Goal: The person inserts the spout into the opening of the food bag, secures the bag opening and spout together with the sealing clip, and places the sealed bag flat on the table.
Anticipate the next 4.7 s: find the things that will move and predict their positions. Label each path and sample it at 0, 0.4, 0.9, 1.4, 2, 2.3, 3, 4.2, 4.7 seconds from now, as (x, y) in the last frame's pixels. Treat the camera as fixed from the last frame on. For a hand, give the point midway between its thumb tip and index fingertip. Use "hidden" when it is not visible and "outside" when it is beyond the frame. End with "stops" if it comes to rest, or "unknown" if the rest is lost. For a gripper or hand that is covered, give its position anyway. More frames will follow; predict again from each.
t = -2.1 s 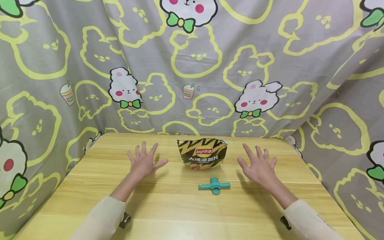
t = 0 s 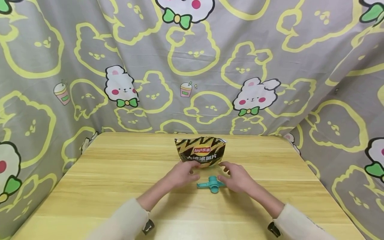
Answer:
teal round spout: (214, 185) (214, 185) (214, 185) (212, 184) (210, 183) (210, 182) (209, 178) stops
teal sealing clip: (211, 185) (211, 185) (211, 185) (210, 183) (209, 182) stops
left hand: (201, 173) (203, 180) (203, 180) (200, 182) (198, 185) (199, 184) (198, 177) stops
right hand: (219, 172) (219, 178) (219, 180) (219, 184) (218, 184) (218, 184) (213, 178) (210, 175) (209, 177)

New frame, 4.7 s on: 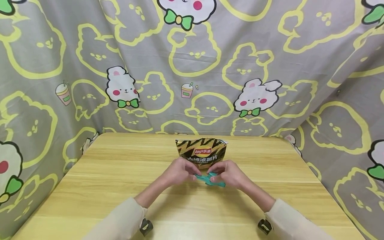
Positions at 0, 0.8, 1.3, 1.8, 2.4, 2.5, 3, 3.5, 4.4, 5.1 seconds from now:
teal round spout: (211, 179) (212, 179) (212, 178) (213, 176) (216, 175) (217, 175) (217, 174) (217, 173) (217, 172) (226, 159)
left hand: (198, 179) (198, 181) (199, 181) (198, 183) (195, 187) (195, 187) (197, 181) (200, 161) (205, 139) (206, 141)
right hand: (210, 178) (211, 179) (210, 179) (212, 176) (215, 175) (215, 174) (216, 174) (216, 173) (216, 172) (225, 159)

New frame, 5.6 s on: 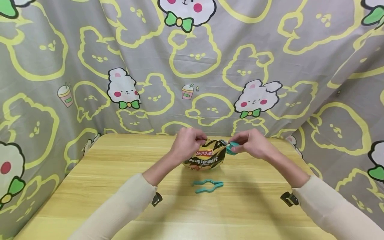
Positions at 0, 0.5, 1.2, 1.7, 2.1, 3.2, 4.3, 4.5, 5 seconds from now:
teal round spout: (232, 148) (232, 137) (226, 140) stops
right hand: (231, 147) (232, 136) (226, 138) (226, 140) (225, 139) (224, 142) (225, 140) (227, 140) (231, 151)

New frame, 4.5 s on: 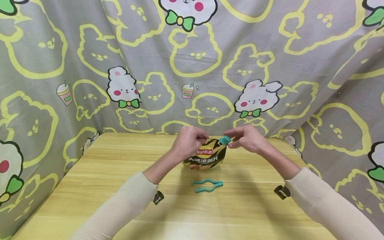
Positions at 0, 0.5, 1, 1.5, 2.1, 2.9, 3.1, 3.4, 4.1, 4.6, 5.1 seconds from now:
teal sealing clip: (208, 185) (208, 185) (208, 185) (208, 185) (208, 185) (208, 186) (208, 186) (209, 186) (214, 180) (223, 169) (234, 157)
right hand: (228, 140) (232, 151) (226, 169) (220, 180) (217, 186) (216, 190) (216, 190) (217, 189) (223, 183) (232, 173) (243, 162)

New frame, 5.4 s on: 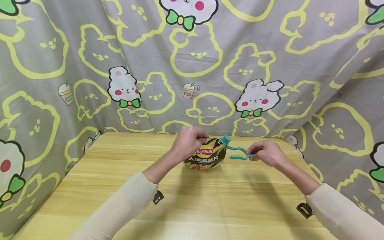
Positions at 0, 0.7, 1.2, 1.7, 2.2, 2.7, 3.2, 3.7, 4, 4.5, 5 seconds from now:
teal sealing clip: (239, 153) (240, 150) (240, 149) (232, 148) (224, 143) (221, 141) stops
right hand: (249, 158) (251, 156) (250, 155) (241, 153) (235, 151) (231, 149) (230, 148) stops

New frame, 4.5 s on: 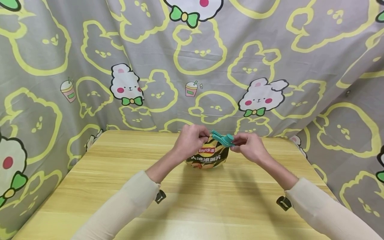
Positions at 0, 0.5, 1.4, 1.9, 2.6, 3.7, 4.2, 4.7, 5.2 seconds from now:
left hand: (209, 138) (212, 138) (219, 140) (219, 140) (218, 139) (217, 139) (218, 139) (218, 139) (215, 140)
right hand: (232, 145) (232, 146) (232, 147) (228, 147) (223, 144) stops

